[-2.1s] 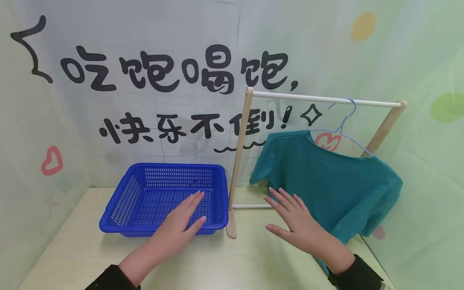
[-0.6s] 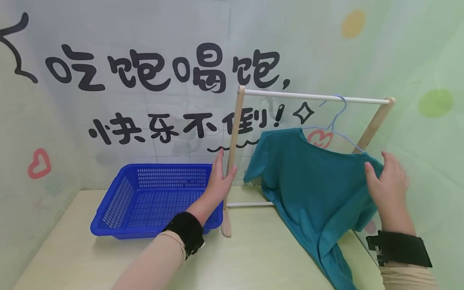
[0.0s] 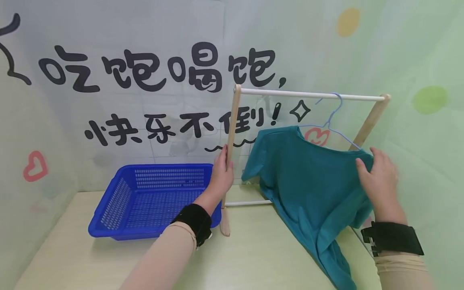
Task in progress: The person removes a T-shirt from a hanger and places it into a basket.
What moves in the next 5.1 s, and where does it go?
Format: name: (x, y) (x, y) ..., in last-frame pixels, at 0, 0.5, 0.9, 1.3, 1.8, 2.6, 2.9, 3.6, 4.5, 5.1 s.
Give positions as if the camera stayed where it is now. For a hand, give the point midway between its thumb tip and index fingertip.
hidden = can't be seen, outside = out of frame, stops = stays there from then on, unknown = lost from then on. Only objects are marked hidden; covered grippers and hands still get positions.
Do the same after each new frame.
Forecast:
teal T-shirt: (313, 185) (311, 186) (310, 189) (311, 188) (316, 184) (312, 195) (308, 205) (309, 216) (305, 219) (306, 227)
light blue wire hanger: (326, 128) (325, 128) (325, 129) (327, 129) (335, 120) (327, 146) (323, 159) (318, 177) (316, 179) (314, 185)
left hand: (226, 152) (225, 153) (225, 154) (225, 154) (225, 153) (225, 153) (225, 153) (225, 154) (232, 169) (240, 179)
right hand: (357, 151) (351, 152) (349, 155) (351, 155) (358, 151) (354, 177) (349, 188) (345, 203) (345, 203) (349, 203)

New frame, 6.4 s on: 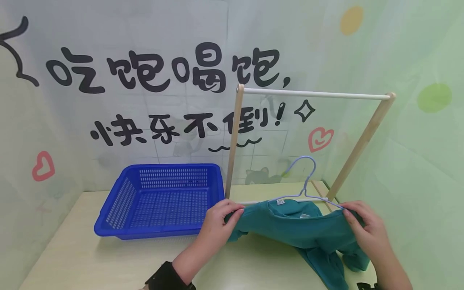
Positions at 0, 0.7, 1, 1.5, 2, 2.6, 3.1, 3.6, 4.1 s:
teal T-shirt: (299, 230) (292, 238) (293, 239) (291, 240) (290, 241) (290, 240) (290, 238) (291, 235) (292, 231)
light blue wire hanger: (302, 196) (300, 205) (299, 207) (300, 210) (302, 213) (308, 211) (315, 210) (321, 207) (325, 202)
left hand: (242, 208) (239, 218) (240, 220) (240, 223) (238, 222) (234, 221) (229, 219) (225, 217) (221, 216)
right hand: (334, 206) (310, 205) (301, 205) (294, 207) (295, 209) (302, 208) (310, 206) (316, 203) (319, 198)

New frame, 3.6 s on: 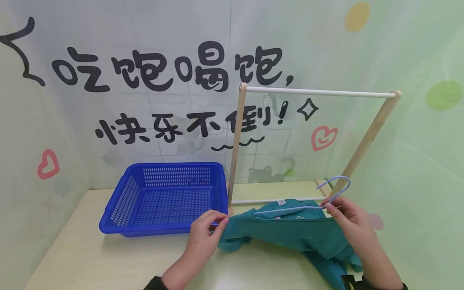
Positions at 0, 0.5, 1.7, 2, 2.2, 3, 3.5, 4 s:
teal T-shirt: (294, 234) (294, 230) (295, 230) (292, 234) (292, 235) (289, 248) stops
light blue wire hanger: (324, 206) (328, 202) (334, 197) (323, 200) (321, 200) (309, 207) (300, 212) (293, 210)
left hand: (227, 216) (223, 214) (221, 213) (224, 217) (225, 218) (225, 208) (237, 223) (231, 221)
right hand: (319, 203) (322, 198) (329, 194) (318, 197) (315, 198) (303, 204) (294, 207) (298, 202)

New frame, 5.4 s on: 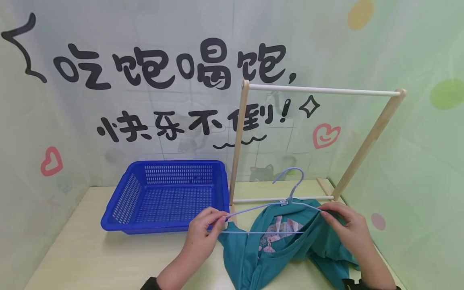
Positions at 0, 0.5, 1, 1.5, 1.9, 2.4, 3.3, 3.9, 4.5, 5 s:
light blue wire hanger: (289, 201) (284, 200) (279, 198) (275, 196) (272, 194) (267, 191) (264, 185) (273, 194) (280, 201) (281, 200)
left hand: (225, 214) (220, 213) (217, 212) (212, 210) (210, 208) (205, 206) (204, 205) (211, 210) (217, 215) (220, 213)
right hand: (315, 209) (317, 211) (320, 210) (325, 211) (329, 212) (331, 211) (330, 211) (329, 204) (319, 214) (323, 215)

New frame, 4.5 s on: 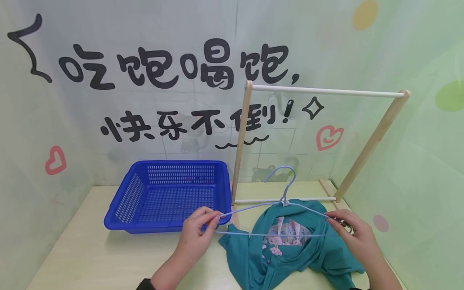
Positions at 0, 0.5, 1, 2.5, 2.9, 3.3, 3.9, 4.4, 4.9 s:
light blue wire hanger: (283, 201) (284, 200) (299, 196) (320, 185) (321, 187) (328, 186) (338, 176) (334, 145) (326, 119)
left hand: (219, 214) (222, 212) (234, 203) (232, 151) (233, 152) (237, 155) stops
right hand: (321, 215) (326, 216) (342, 213) (371, 215) (370, 217) (377, 218) (382, 214) (374, 184) (368, 156)

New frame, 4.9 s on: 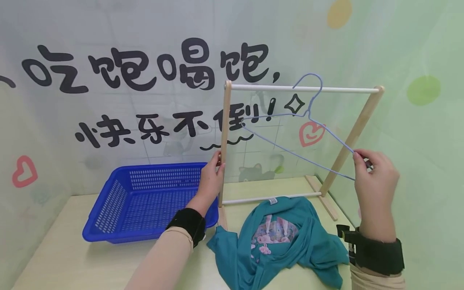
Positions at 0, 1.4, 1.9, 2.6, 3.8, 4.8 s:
light blue wire hanger: (307, 117) (295, 122) (295, 122) (289, 120) stops
left hand: (221, 156) (222, 156) (222, 156) (222, 157) (227, 170) (236, 234)
right hand: (347, 151) (330, 152) (331, 153) (329, 171) (303, 210) (299, 224)

